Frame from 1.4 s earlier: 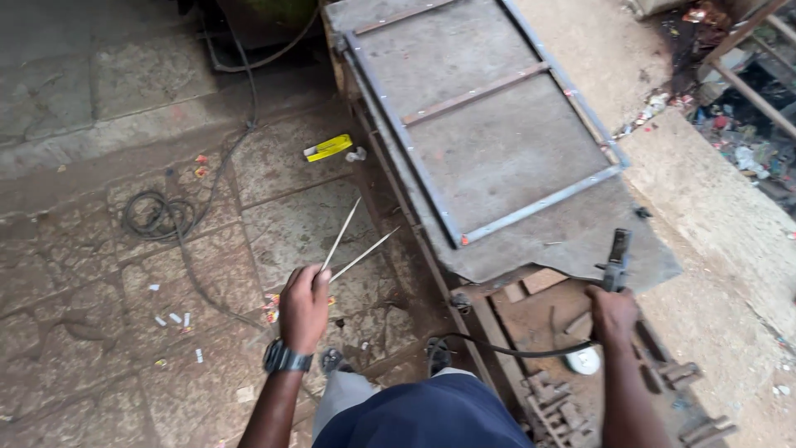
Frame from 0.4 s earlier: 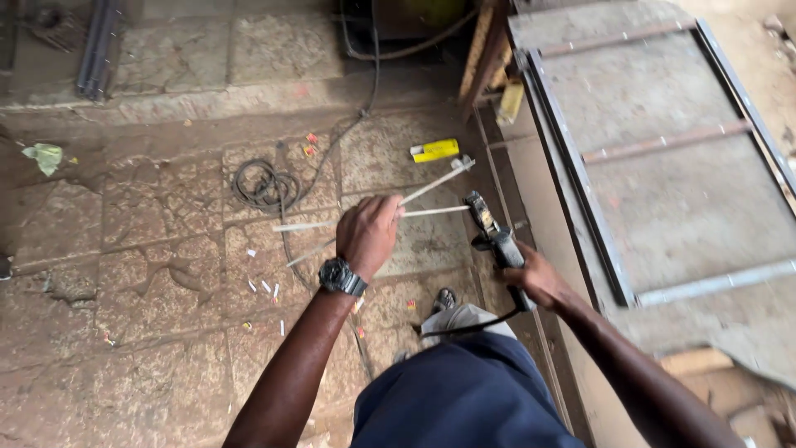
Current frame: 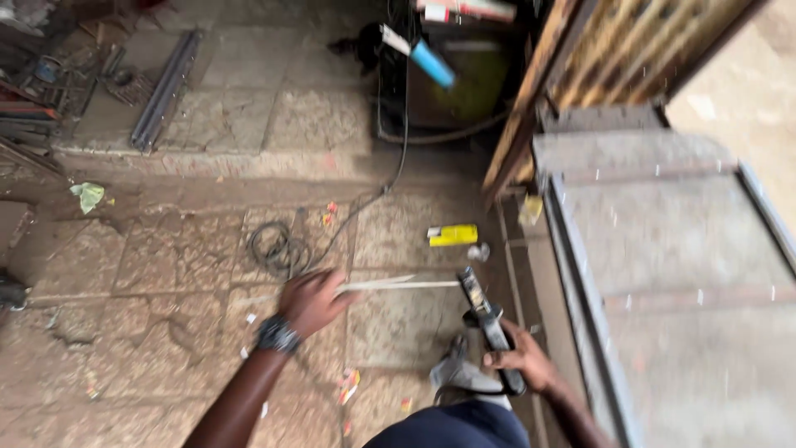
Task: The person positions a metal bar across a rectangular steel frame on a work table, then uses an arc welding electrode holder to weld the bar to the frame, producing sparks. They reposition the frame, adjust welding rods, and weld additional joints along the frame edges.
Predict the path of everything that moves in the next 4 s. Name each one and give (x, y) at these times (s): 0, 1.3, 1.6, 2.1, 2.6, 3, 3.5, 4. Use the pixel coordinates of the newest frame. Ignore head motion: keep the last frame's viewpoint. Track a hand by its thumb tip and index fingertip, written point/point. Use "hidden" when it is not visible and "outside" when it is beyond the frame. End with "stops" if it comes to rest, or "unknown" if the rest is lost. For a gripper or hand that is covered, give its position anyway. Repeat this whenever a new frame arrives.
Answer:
welding electrode holder: (489, 326) hidden (546, 134) (557, 164) (579, 203) (577, 192) (576, 173) (576, 173)
welding rod: (398, 286) hidden hidden hidden (648, 194) (652, 176) (643, 175) (643, 175)
welding rod: (348, 287) (374, 59) (373, 69) (320, 42) (421, 83) (524, 73) (545, 127) (590, 195)
welding rod: hidden hidden hidden hidden (362, 72) (483, 63) (500, 120) (456, 161)
left hand: (356, 295)/(341, 282) (377, 62)/(375, 62) (378, 72)/(377, 74) (305, 41)/(310, 41) (370, 94)/(375, 95) (466, 76)/(463, 83) (482, 129)/(480, 137) (439, 160)/(439, 169)

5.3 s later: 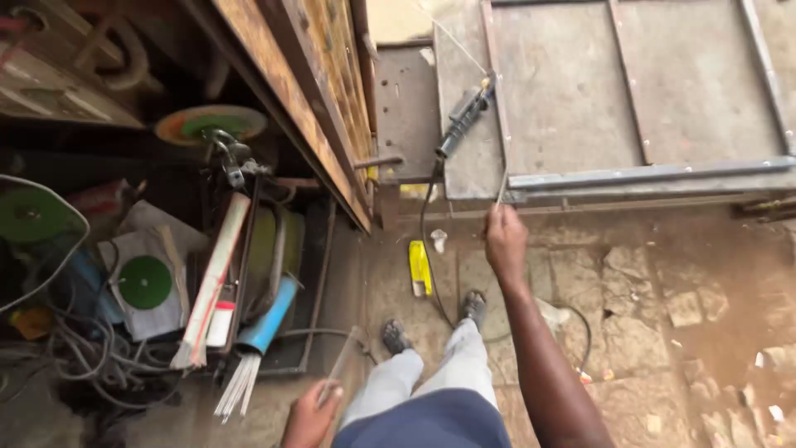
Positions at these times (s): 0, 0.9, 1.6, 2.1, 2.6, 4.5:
welding rod: (502, 189) (472, 187) (484, 257) hidden hidden (481, 212)
welding rod: (340, 363) (396, 226) (441, 238) (337, 289) (290, 397) (325, 363)
left hand: (338, 403)/(335, 395) (416, 269)/(411, 254) (448, 282)/(448, 276) (341, 326)/(344, 330) (305, 415)/(298, 420) (332, 396)/(330, 392)
right hand: (493, 227)/(486, 238) (463, 243)/(451, 255) (520, 248)/(518, 229) (573, 222)/(569, 220) (505, 201)/(505, 195) (479, 224)/(477, 232)

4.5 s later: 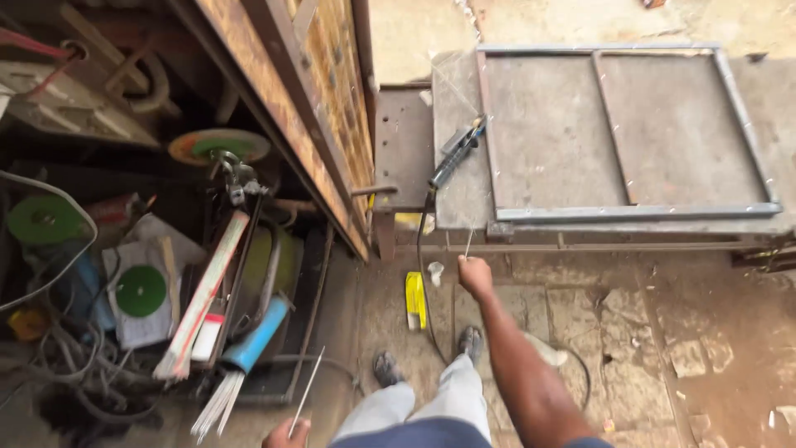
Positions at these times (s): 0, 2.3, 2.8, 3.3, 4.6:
welding electrode holder: (456, 153) (456, 153) (415, 149) (560, 132) (763, 298)
welding rod: (458, 93) hidden (417, 67) outside outside
welding rod: (469, 244) (370, 298) (337, 298) (307, 298) (570, 197)
welding rod: (307, 389) (362, 294) (319, 290) (279, 285) hidden
left hand: (311, 425)/(310, 421) (343, 327)/(341, 322) unknown
right hand: (466, 255)/(464, 263) (479, 319)/(495, 304) (388, 153)/(408, 173) (498, 192)/(474, 203) (610, 356)/(643, 364)

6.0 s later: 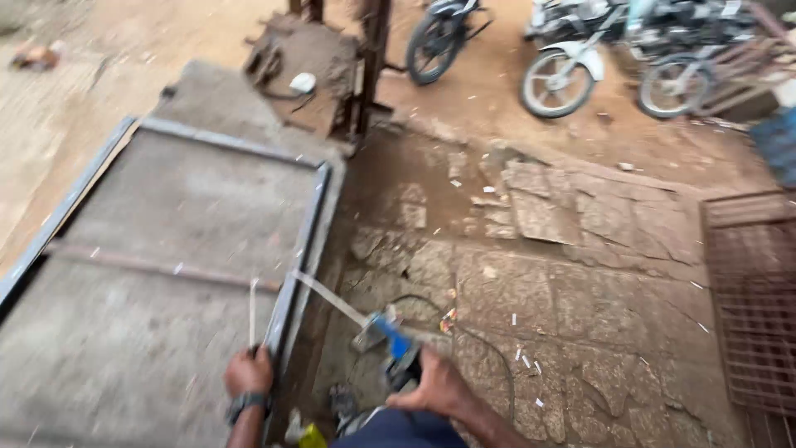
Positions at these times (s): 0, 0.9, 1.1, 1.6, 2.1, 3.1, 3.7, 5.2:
welding electrode holder: (396, 353) (417, 371) (432, 354) (446, 356) (421, 372) (422, 365) stops
welding rod: (331, 296) (345, 308) (356, 296) (368, 286) (345, 312) (348, 307) stops
welding rod: (252, 314) (275, 304) stops
left hand: (265, 345)/(258, 350) (285, 340)/(283, 340) stops
right hand: (393, 402)/(405, 343) (420, 419)/(429, 357) (429, 398)/(445, 345) (440, 391)/(454, 352) (421, 419)/(428, 368) (422, 413)/(432, 365) stops

